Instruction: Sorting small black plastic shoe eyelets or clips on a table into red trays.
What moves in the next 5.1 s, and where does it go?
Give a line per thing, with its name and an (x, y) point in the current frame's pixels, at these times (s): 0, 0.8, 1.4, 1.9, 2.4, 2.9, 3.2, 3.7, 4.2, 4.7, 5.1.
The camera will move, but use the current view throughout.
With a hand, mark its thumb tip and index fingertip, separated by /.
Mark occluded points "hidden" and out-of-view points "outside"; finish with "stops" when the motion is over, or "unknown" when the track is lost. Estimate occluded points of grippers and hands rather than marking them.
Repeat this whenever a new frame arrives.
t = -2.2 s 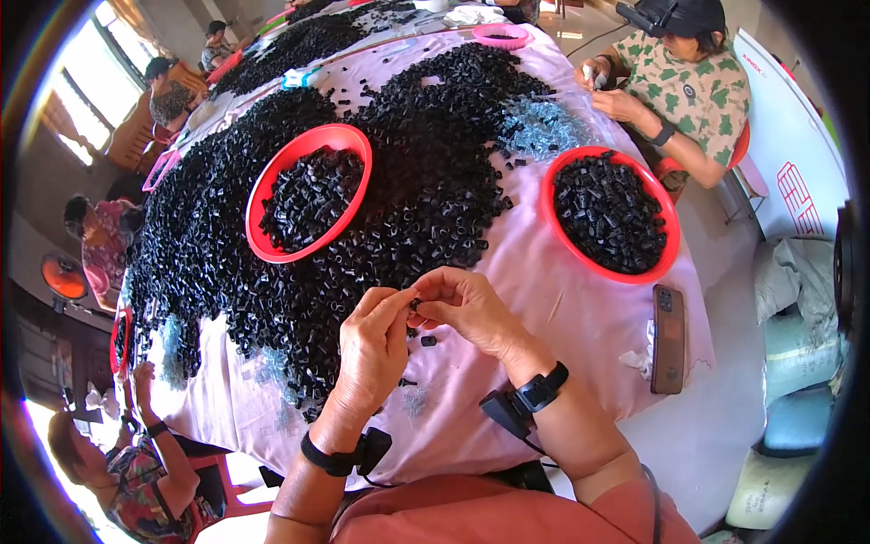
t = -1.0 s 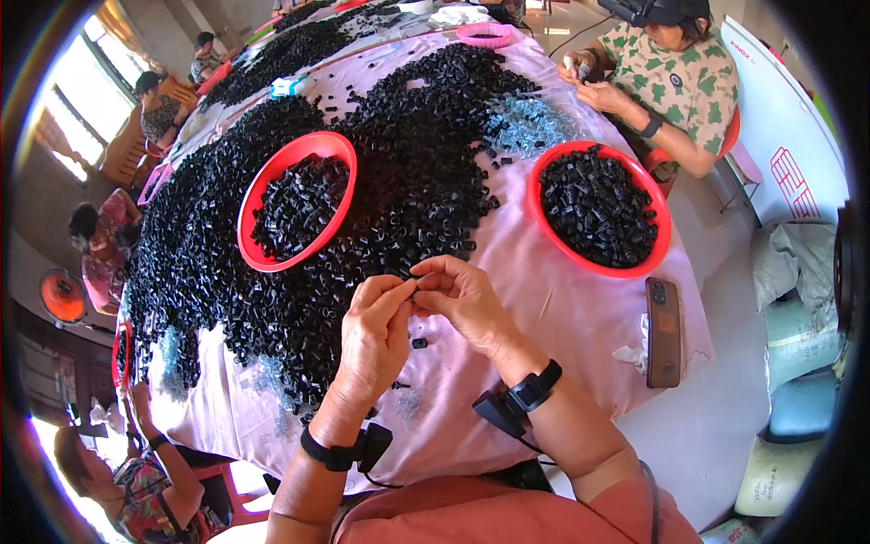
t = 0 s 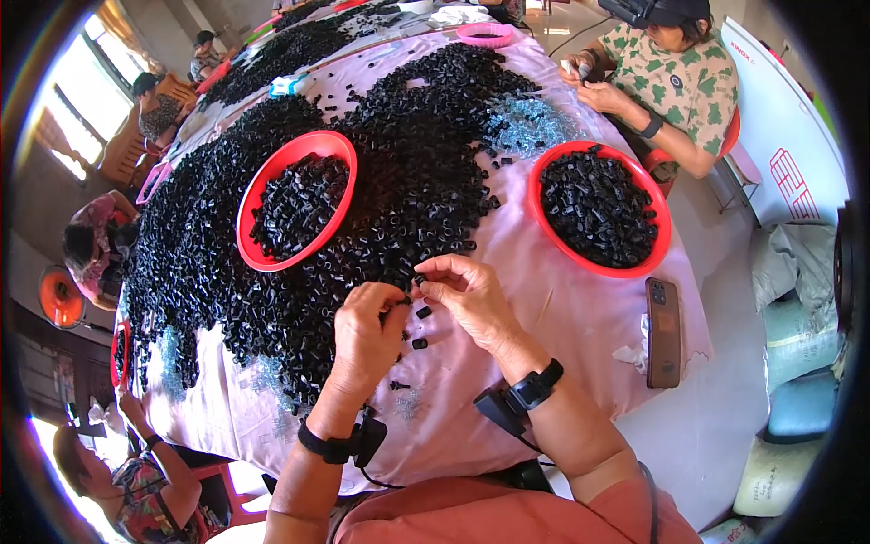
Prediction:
small black plastic clip: (419, 280) (407, 289) (408, 293) (404, 299) (403, 293) (405, 295) (405, 297) (407, 303) (404, 300) (408, 297) (410, 304)
left hand: (396, 307)/(400, 297) (395, 289)/(398, 279) (395, 294)/(401, 283) (421, 314)/(412, 280) (409, 309)/(402, 278) (411, 310)/(404, 283) (413, 312)/(404, 287) (415, 315)/(408, 294) (415, 313)/(403, 290) (413, 310)/(401, 285) (412, 312)/(407, 293)
right hand: (421, 286)/(416, 271) (409, 303)/(404, 279) (408, 296)/(399, 274) (409, 297)/(401, 265) (410, 296)/(401, 270) (413, 297)/(403, 273) (411, 299)/(402, 278) (408, 300)/(402, 282) (409, 300)/(402, 277) (415, 291)/(405, 270) (415, 298)/(407, 270)

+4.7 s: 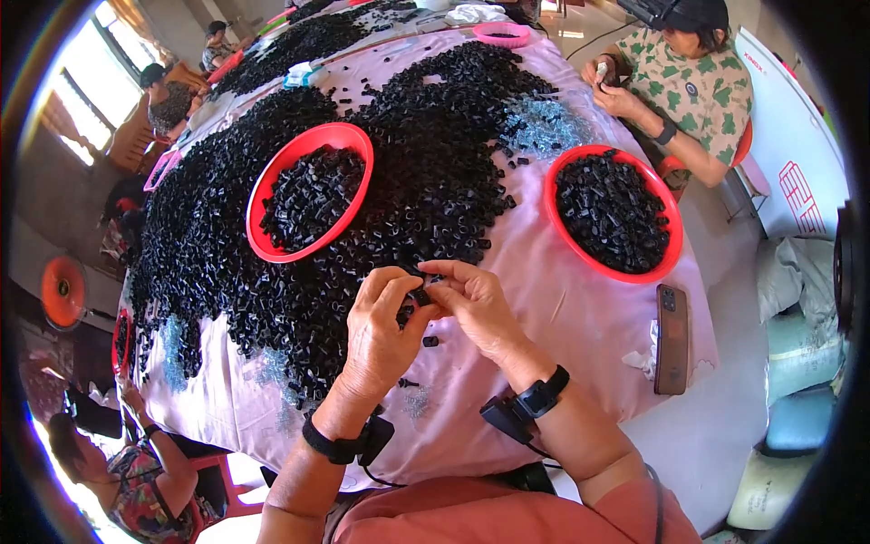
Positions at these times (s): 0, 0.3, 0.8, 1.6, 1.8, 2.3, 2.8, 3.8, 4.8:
small black plastic clip: hidden hidden hidden (429, 285) (424, 287) (470, 248) (477, 251) (474, 253) (476, 244)
small black plastic cap: (431, 341) (431, 341) (431, 341) (431, 341) (431, 341) (431, 341) (433, 341) (463, 324) (463, 324)
left hand: (425, 307)/(414, 282) (424, 309)/(420, 289) (350, 246)/(342, 222) (416, 296)/(422, 282) (416, 294)/(421, 282) (433, 321)/(437, 313) (423, 337)/(427, 334) (421, 280)/(431, 269) (414, 300)/(424, 290)
right hand: (428, 288)/(418, 267) (428, 295)/(420, 266) (481, 249)/(477, 239) (454, 266)/(446, 261) (433, 285)/(425, 276) (469, 248)/(467, 245) (476, 253)/(473, 247) (473, 252)/(470, 248) (477, 246)/(473, 240)

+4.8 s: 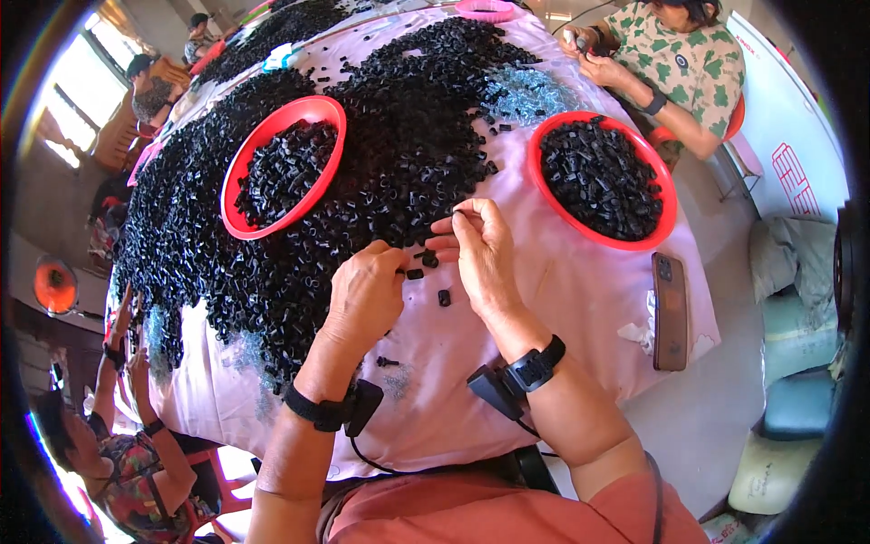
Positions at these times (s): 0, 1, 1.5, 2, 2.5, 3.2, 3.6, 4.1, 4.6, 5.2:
small black plastic clip: (457, 212) (407, 255) (406, 262) (404, 278) (398, 293) (393, 291) (391, 289) (389, 284) (389, 281) (396, 266)
small round black plastic piece: hidden (390, 287) (403, 322) (411, 337) stops
left hand: (393, 274)/(403, 264) (382, 295)/(386, 282) (395, 318)/(402, 311) (413, 370)/(408, 363) (382, 335)/(381, 331) (381, 291)/(386, 283) (381, 293)/(389, 280) (374, 290)/(384, 279) stops
right hand: (458, 214)/(454, 209) (406, 256)/(400, 247) (404, 268)/(400, 265) (404, 282)/(400, 280) (399, 302)/(394, 289) (397, 300)/(391, 290) (395, 287)/(388, 281) (391, 285)/(383, 279) (390, 284)/(383, 278) (398, 268)/(391, 263)

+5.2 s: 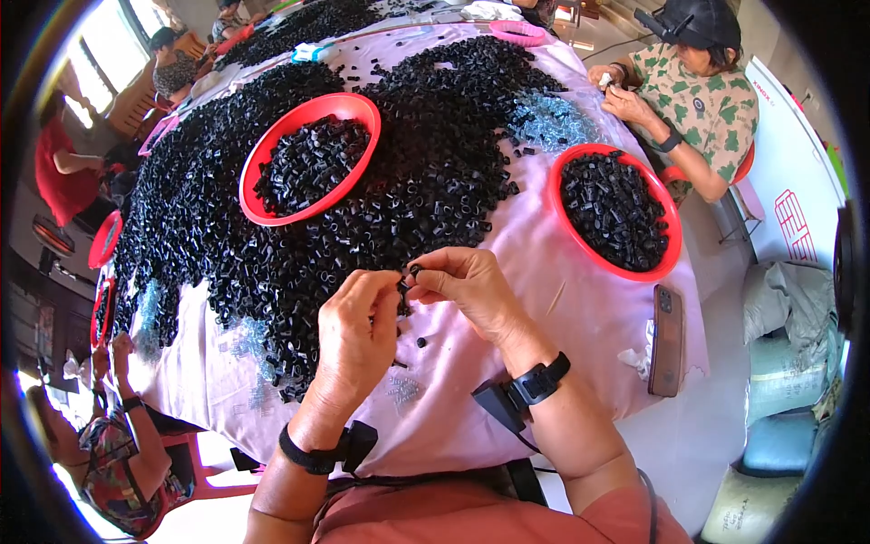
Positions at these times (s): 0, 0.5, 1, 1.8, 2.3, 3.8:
small round black plastic piece: (421, 341) (433, 345) (440, 353) hidden hidden hidden
left hand: (392, 291)/(396, 283) (429, 346)/(434, 341) (432, 351)/(435, 346) (393, 280)/(398, 268) (407, 294)/(402, 265) (417, 299)/(411, 281)

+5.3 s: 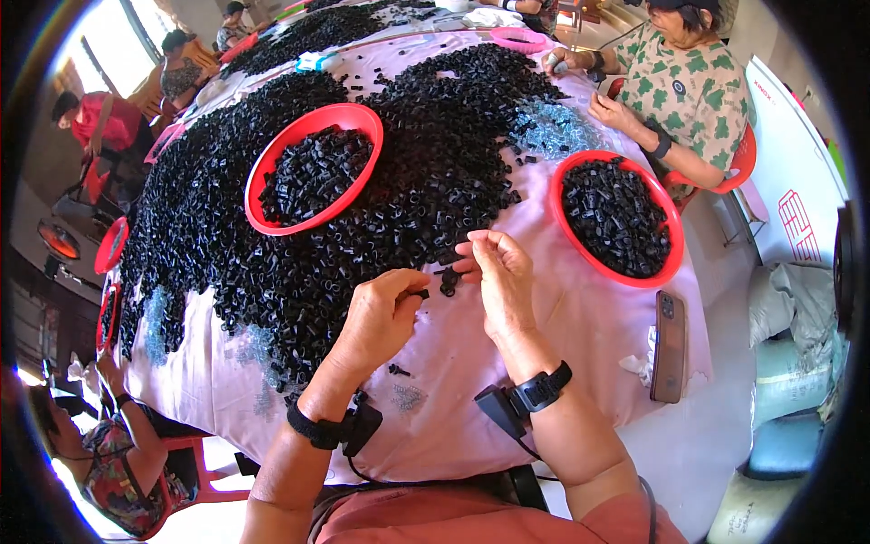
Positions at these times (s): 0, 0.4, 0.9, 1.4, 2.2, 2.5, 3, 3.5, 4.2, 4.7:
small black plastic clip: (423, 294) (421, 289) (419, 282) (437, 256) (416, 283) (417, 281) (415, 286) (399, 314) stops
left hand: (415, 299)/(425, 282) (430, 293)/(446, 282) (409, 291)/(413, 257) (400, 341)/(403, 337) (396, 359)/(395, 358) (403, 358)/(403, 354) (408, 354)/(407, 350) (382, 320)/(384, 315) (385, 307)/(389, 303) (384, 309)/(388, 305)
right hand: (477, 235)/(470, 232) (506, 230)/(500, 223) (434, 266)/(425, 262) (434, 258)/(430, 255) (413, 288)/(410, 280) (413, 286)/(409, 281) (412, 290)/(410, 287) (405, 314)/(398, 308) stops

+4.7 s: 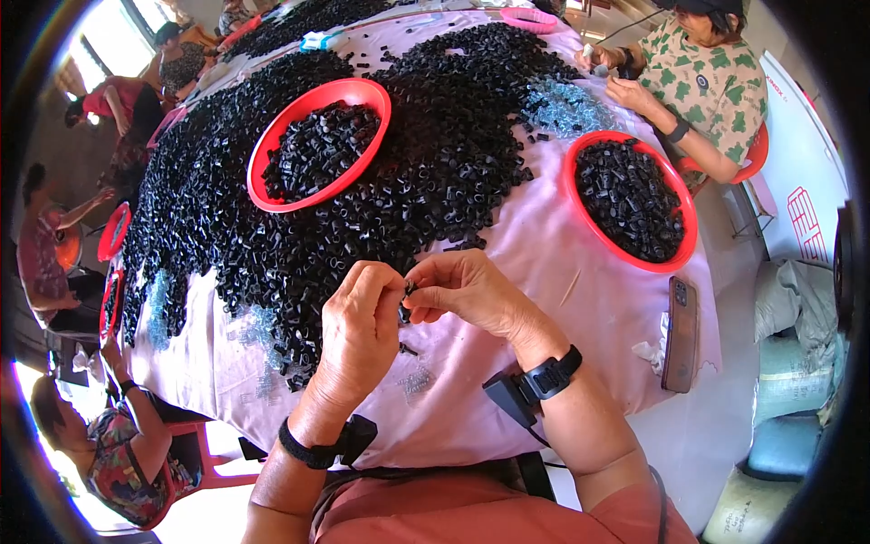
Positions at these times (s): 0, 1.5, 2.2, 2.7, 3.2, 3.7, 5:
small black plastic clip: (408, 288) (407, 294) (407, 286) (401, 302) (407, 308) (412, 304) (410, 286)
right hand: (409, 298)/(403, 288) (412, 298)/(407, 295) (410, 285)/(409, 293) (402, 308)/(402, 306) (414, 314)/(414, 300) (413, 314)/(410, 294) (419, 300)/(415, 278)

